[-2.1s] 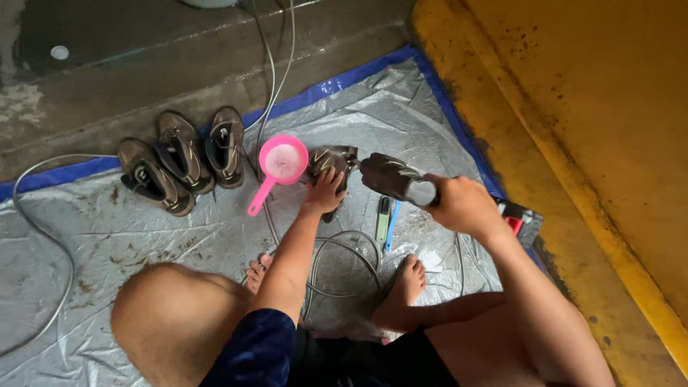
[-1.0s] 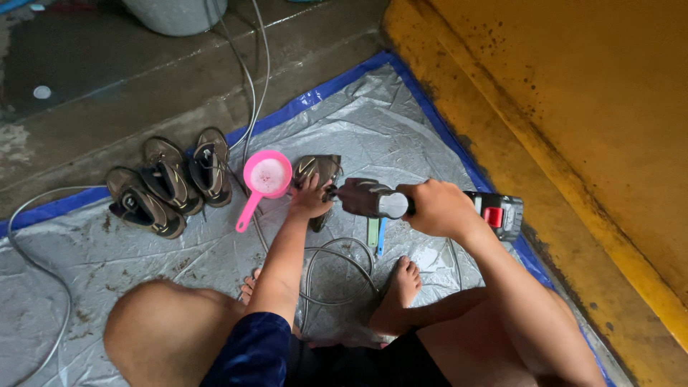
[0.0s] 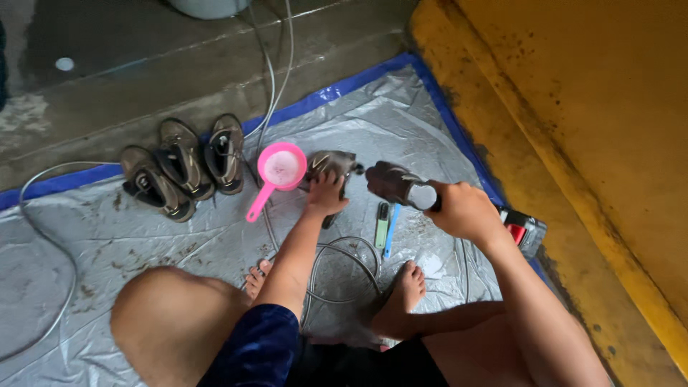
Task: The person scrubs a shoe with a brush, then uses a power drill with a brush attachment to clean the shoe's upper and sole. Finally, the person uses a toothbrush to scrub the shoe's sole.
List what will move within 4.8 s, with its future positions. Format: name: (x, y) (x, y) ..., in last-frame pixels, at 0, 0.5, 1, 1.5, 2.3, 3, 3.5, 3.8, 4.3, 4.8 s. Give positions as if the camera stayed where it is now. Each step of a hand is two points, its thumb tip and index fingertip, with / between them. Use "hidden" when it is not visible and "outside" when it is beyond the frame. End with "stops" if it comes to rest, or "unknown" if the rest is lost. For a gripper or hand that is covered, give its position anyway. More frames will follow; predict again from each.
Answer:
brown hiking shoe with black sole: (330, 174) (332, 169) (329, 170) (332, 177) (334, 178) (339, 171) (346, 172) (346, 166) (335, 188) (334, 193)
black cordless pressure washer gun: (421, 195) (432, 192) (430, 184) (436, 188) (446, 204) (465, 201) (464, 204) (477, 195) (459, 198) (455, 203)
left hand: (348, 200)/(342, 177) (350, 201)/(345, 176) (357, 173)/(349, 155) (347, 189)/(352, 177) (341, 202)/(329, 184) (339, 134)/(341, 126) (354, 159)/(337, 141) (347, 167)/(328, 141) (344, 205)/(339, 182) (331, 226)/(320, 196)
right hand: (427, 214)/(427, 192) (433, 212)/(434, 187) (435, 204)/(432, 177) (439, 206)/(437, 185) (438, 229)/(454, 214) (463, 226)/(467, 192) (469, 231)/(466, 193) (468, 221)/(475, 185) (460, 221)/(463, 191) (453, 222)/(459, 204)

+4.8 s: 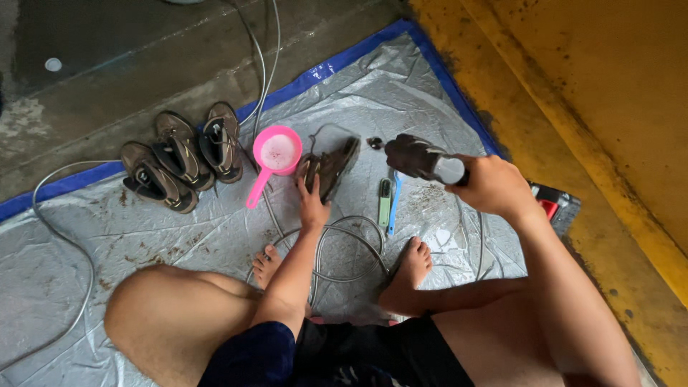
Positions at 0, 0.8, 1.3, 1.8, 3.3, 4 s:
brown hiking shoe with black sole: (330, 170) (343, 143) (344, 142) (344, 142) (333, 133) (332, 133)
black cordless pressure washer gun: (446, 169) (454, 155) (447, 169) (438, 173) (451, 156) (438, 151)
left hand: (330, 203)/(316, 174) (333, 159)/(325, 143) (334, 155)/(328, 137) (328, 165)/(325, 140) (330, 141)/(312, 120) (329, 146)/(305, 123)
right hand: (445, 189)/(452, 170) (448, 180)/(467, 170) (442, 195)/(448, 165) (434, 199)/(439, 166) (437, 183)/(466, 174) (430, 177)/(447, 162)

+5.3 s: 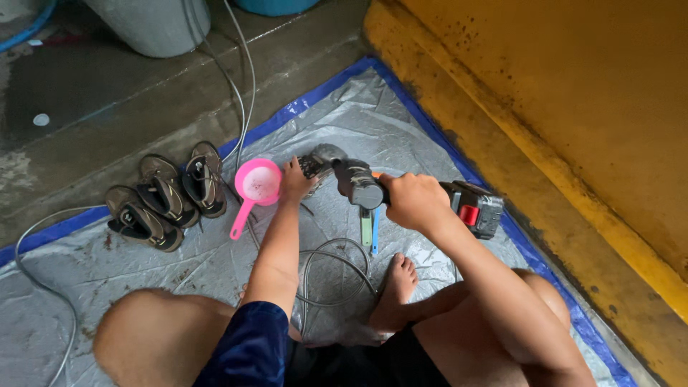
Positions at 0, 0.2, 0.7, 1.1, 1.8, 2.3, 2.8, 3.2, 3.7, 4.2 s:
brown hiking shoe with black sole: (318, 163) (320, 163) (319, 163) (323, 178) (319, 193) (318, 194) (328, 171) (310, 174) (319, 167) (317, 163)
black cordless pressure washer gun: (378, 193) (381, 200) (380, 206) (397, 170) (413, 184) (415, 196) (404, 189) stops
left hand: (318, 180)/(295, 156) (318, 179)/(305, 157) (315, 182)/(304, 158) (326, 200)/(301, 176) (325, 215)/(298, 195) (326, 218)/(300, 197) (337, 214)/(302, 188) (309, 180)/(280, 156) (318, 169)/(290, 133) (317, 170)/(287, 135)
right hand: (390, 206)/(382, 185) (391, 214)/(385, 195) (387, 218)/(380, 194) (396, 189)/(406, 175) (404, 196)/(408, 201) (407, 203)/(417, 215) (329, 171)/(354, 152) (316, 181)/(330, 135) (331, 179)/(343, 134) (329, 177)/(340, 131)

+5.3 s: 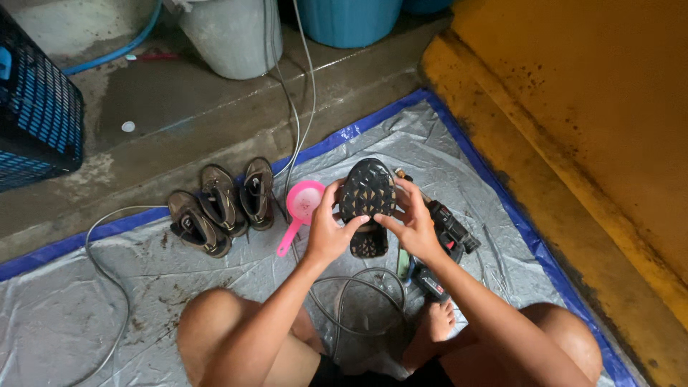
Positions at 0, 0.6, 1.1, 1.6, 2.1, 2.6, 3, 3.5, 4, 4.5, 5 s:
brown hiking shoe with black sole: (369, 202) (369, 204) (366, 208) (362, 208) (366, 213) (375, 213) (374, 215) (375, 216) (370, 216) (362, 216) (348, 211)
left hand: (368, 217)/(345, 177) (367, 218)/(348, 179) (368, 218)/(346, 175) (377, 210)/(346, 172) (366, 195)/(356, 174) (361, 189)/(360, 190) (382, 207)/(382, 208) (383, 215)/(375, 215) (358, 186)/(338, 161) (368, 212)/(346, 179) (353, 208)/(329, 174)
right hand: (377, 219)/(394, 179) (376, 220)/(395, 185) (375, 221)/(394, 183) (370, 221)/(391, 181) (374, 224)/(394, 186) (380, 220)/(400, 184) (378, 220)/(398, 184) (380, 220)/(399, 184) (378, 223)/(396, 187) (409, 189)/(407, 190) (416, 239)/(421, 244)

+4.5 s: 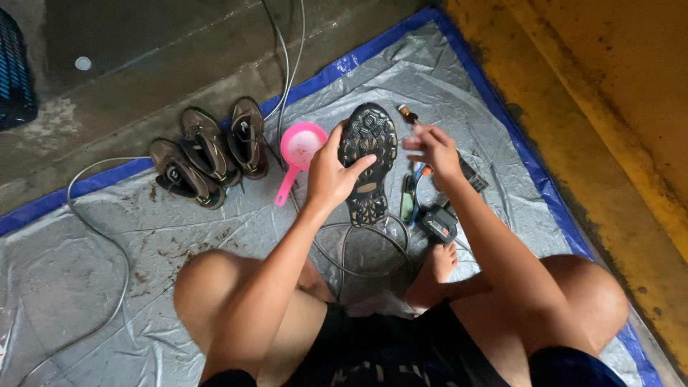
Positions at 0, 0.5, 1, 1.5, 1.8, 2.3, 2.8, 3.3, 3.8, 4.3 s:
brown hiking shoe with black sole: (368, 161) (352, 156) (348, 147) (349, 155) (356, 157) (359, 162) (327, 183) (325, 218) (320, 212) (338, 189)
blue long-handled brush: (416, 191) (416, 191) (415, 164) (410, 154) (398, 119) (417, 186) (330, 149) (311, 141) (311, 137) (304, 97)
left hand: (375, 157)/(347, 119) (358, 153)/(328, 113) (355, 149)/(325, 108) (357, 154)/(327, 115) (365, 153)/(337, 112) (367, 156)/(338, 110) (337, 177)/(305, 139) (326, 202)/(301, 186) (317, 194)/(300, 184) (347, 178)/(322, 151)
right hand: (416, 128)/(414, 129) (419, 182)/(424, 186) (415, 175)/(416, 175) (408, 169)/(415, 171) (391, 128)/(396, 133) (401, 106)/(399, 120) (357, 143)/(349, 139) (327, 157)/(328, 157) (319, 154)/(323, 156) (342, 116)/(338, 115)

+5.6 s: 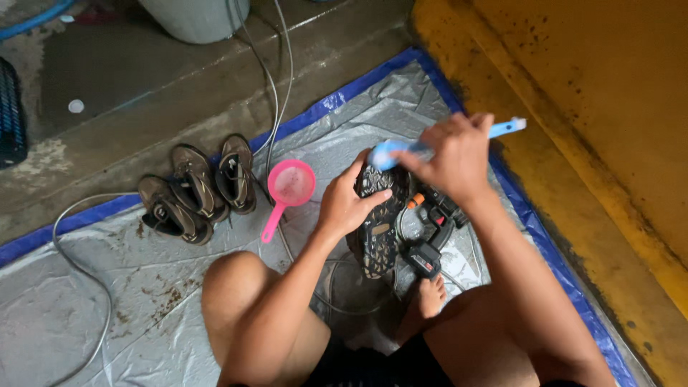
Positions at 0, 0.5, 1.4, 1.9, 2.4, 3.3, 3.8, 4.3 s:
brown hiking shoe with black sole: (380, 215) (376, 213) (366, 218) (366, 218) (366, 215) (359, 212) (353, 212) (353, 209)
blue long-handled brush: (446, 142) (441, 146) (431, 155) (433, 148) (429, 153) (428, 158) (427, 159) (428, 164)
left hand: (390, 194)/(368, 149) (383, 198)/(367, 150) (375, 203)/(358, 157) (374, 204)/(356, 159) (374, 205)/(357, 160) (362, 203)/(346, 158) (358, 204)/(340, 156) (357, 200)/(338, 152)
right hand: (390, 155)/(422, 150) (389, 155)/(424, 151) (376, 165)/(413, 162) (379, 158)/(416, 155) (374, 166)/(412, 161) (374, 174)/(409, 168) (374, 183)/(411, 171) (380, 191)/(414, 176)

